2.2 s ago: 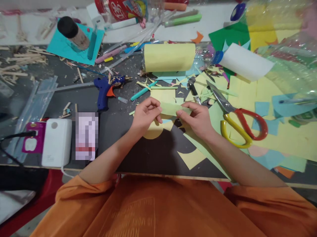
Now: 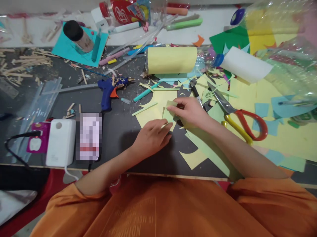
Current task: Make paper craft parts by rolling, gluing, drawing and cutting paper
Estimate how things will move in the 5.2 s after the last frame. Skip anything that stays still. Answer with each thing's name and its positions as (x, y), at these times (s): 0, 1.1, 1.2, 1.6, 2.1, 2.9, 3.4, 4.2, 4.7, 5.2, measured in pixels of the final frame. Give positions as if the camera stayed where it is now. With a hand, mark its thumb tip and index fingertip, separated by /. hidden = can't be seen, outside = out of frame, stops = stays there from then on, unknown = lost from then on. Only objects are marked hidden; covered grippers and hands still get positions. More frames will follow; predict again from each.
black marker pen: (197, 95) (212, 85) (197, 88) (184, 110) (179, 113) (213, 102) (197, 99) (193, 102) (195, 102) (198, 100)
right hand: (167, 108)/(182, 112) (207, 86)/(199, 80) (194, 91)/(195, 87) (173, 106)/(167, 103) (171, 110)/(164, 108) (190, 89)/(181, 101) (167, 103)/(178, 109) (169, 104)/(180, 110) (172, 103)/(182, 109) (175, 102)/(186, 108)

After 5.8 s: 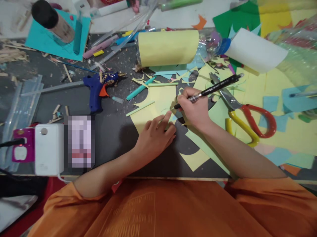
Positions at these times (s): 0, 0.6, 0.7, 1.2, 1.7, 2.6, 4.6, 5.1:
light green paper strip: (166, 111) (167, 109) (167, 109) (166, 109) (179, 88) (158, 99) (164, 106) (164, 107)
black marker pen: (208, 92) (197, 102) (190, 102) (177, 83) stops
left hand: (170, 132)/(170, 127) (168, 128)/(169, 126) (169, 129)/(168, 126) (168, 130)/(173, 123) (164, 110)/(160, 96) (161, 104)/(155, 108) (166, 113)/(171, 124) (166, 113)/(171, 122)
right hand: (178, 98)/(190, 105) (183, 88)/(178, 90) (190, 87)/(177, 84) (166, 106)/(169, 108) (183, 83)/(190, 76) (231, 125)/(235, 104) unknown

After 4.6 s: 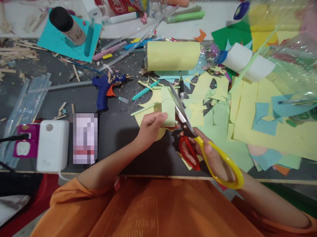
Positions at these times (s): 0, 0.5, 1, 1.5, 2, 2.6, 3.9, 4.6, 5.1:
light green paper strip: (168, 107) (168, 107) (167, 110) (165, 109) (164, 108) (160, 106) (154, 105) (156, 107) (160, 112)
red and yellow scissors: hidden hidden hidden (200, 134) (202, 135) (205, 141) (202, 146) (240, 116) (243, 115)
left hand: (170, 113)/(174, 124) (171, 112)/(174, 121) (169, 110)/(171, 119) (165, 107)/(167, 117) (164, 103)/(162, 114) (159, 98)/(157, 109) (155, 96)/(155, 108) (159, 96)/(160, 106) (164, 102)/(164, 112)

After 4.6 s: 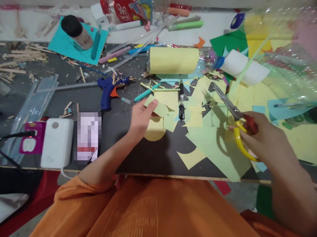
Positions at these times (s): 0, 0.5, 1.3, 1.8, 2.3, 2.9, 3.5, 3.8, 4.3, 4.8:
light green paper strip: (157, 107) (160, 112) (153, 102) (161, 99) (175, 103) (164, 108) (176, 112) (179, 114) (185, 104) (186, 104)
blue hot glue gun: (109, 86) (109, 86) (109, 86) (109, 86) (109, 86) (109, 86) (109, 86) (109, 86) (109, 86) (107, 79)
left hand: (160, 97)/(161, 106) (164, 102)/(164, 112) (148, 91)/(155, 98) (149, 95)/(150, 85) (166, 110)/(167, 106) (163, 108)/(164, 108) (175, 122)/(176, 122) (176, 131)/(176, 128) (123, 87)/(113, 76) (113, 83)/(98, 88)
right hand: (230, 127)/(237, 120) (201, 123)/(199, 120) (195, 104)/(192, 101) (168, 116)/(171, 112) (180, 113)/(178, 119) (175, 111)/(174, 114) (180, 109)/(182, 104) (179, 112)/(181, 109) (183, 105)/(184, 111) (181, 105)/(180, 116)

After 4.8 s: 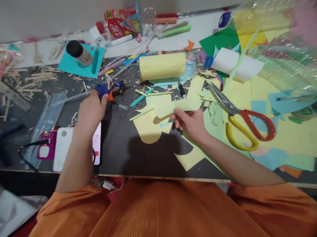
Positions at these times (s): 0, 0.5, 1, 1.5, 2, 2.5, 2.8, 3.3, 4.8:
light green paper strip: (177, 107) (177, 105) (177, 105) (173, 109) (174, 106) (174, 107) (175, 107) (174, 107) (172, 111)
blue hot glue gun: (105, 90) (123, 100) (142, 110) (134, 109) (134, 111) (139, 114) (142, 116) (143, 117) (141, 115)
left hand: (111, 93)/(97, 99) (139, 108)/(131, 111) (154, 117)/(152, 116) (147, 116)/(144, 114) (147, 122)/(141, 123) (146, 122)/(141, 122) (146, 122)/(146, 119) (146, 122)/(148, 120) (145, 121)/(143, 121)
right hand: (172, 108)/(173, 119) (170, 108)/(176, 118) (169, 108)/(170, 121) (172, 106)/(179, 110) (175, 106)/(180, 107) (173, 105)/(178, 109) (173, 105)/(178, 108) (173, 105)/(178, 109) (169, 110)/(172, 114)

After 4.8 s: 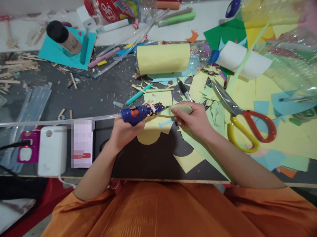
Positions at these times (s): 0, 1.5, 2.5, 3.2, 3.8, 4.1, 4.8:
blue hot glue gun: (138, 114) (94, 87) stops
thin rolled green paper stick: hidden (139, 113) (139, 113) (152, 112) hidden hidden hidden
left hand: (143, 120)/(140, 120) (129, 98)/(132, 98) (150, 88)/(152, 86) (158, 113)/(154, 116) (159, 114)/(153, 120) (158, 113)/(151, 120) (159, 115)/(151, 123)
right hand: (170, 109)/(173, 114) (174, 109)/(177, 107) (173, 108)/(178, 106) (174, 106)/(179, 108) (171, 110)/(179, 112) (170, 110)/(174, 108) (169, 111)/(170, 114)

